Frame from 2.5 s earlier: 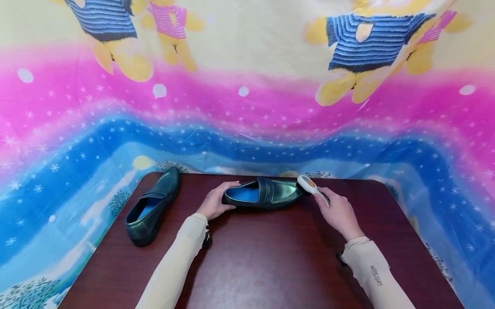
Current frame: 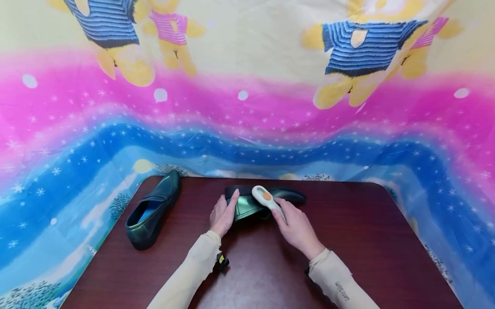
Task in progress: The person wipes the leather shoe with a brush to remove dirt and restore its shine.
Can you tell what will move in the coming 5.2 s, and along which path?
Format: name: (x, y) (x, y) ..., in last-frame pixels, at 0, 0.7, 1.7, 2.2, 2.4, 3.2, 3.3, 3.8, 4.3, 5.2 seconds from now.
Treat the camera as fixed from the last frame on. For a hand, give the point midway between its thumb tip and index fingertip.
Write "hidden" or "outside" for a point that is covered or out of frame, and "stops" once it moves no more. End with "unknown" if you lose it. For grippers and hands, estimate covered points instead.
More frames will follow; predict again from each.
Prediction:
white shoe brush: (268, 201) (280, 197) (284, 196) (249, 213) (265, 205) (257, 197) (266, 196) (273, 192) (284, 194) (287, 194)
right hand: (274, 204) (284, 200) (288, 202) (258, 218) (272, 209) (264, 201) (273, 199) (278, 196) (287, 197) (290, 198)

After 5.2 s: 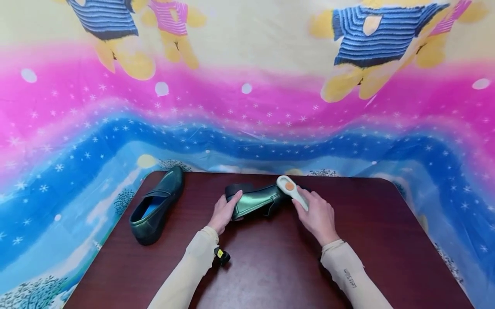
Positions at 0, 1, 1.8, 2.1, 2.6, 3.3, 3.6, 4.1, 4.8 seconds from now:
white shoe brush: (292, 191) (288, 191) (286, 188) (302, 187) (287, 185) (294, 186) (300, 186) (279, 181) (281, 185)
right hand: (296, 195) (293, 194) (292, 193) (307, 191) (293, 189) (300, 191) (306, 189) (286, 185) (290, 189)

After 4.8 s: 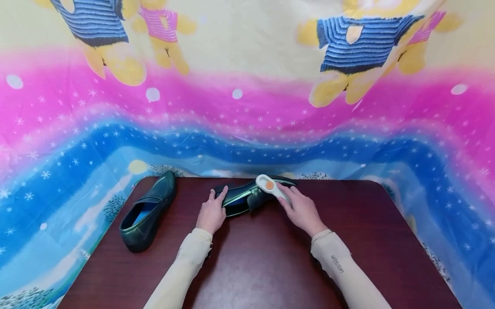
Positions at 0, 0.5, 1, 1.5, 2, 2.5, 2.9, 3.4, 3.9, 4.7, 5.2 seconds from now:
white shoe brush: (272, 188) (291, 187) (295, 185) (285, 182) (308, 186) (281, 186) (310, 193) (321, 188) (335, 184) (337, 195) (335, 199)
right hand: (281, 191) (297, 190) (301, 189) (292, 185) (315, 190) (291, 189) (319, 196) (330, 191) (342, 190) (346, 201) (340, 207)

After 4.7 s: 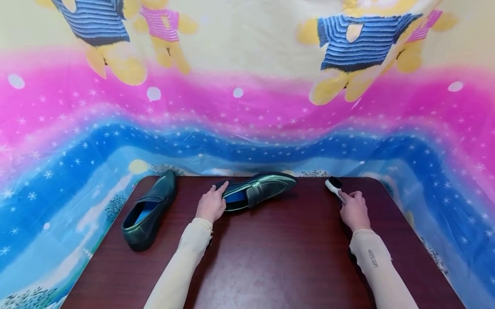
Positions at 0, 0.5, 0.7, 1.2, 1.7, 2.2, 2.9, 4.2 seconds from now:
dark green leather loafer: (254, 191) (255, 191) (255, 191) (254, 192) (235, 202) (219, 210) (192, 209) (179, 212)
left hand: (227, 190) (228, 190) (228, 191) (227, 193) (211, 204) (200, 210) (187, 231) (171, 221)
right hand: (345, 198) (340, 204) (339, 204) (297, 205) (254, 208) (235, 210) (205, 207) (207, 204)

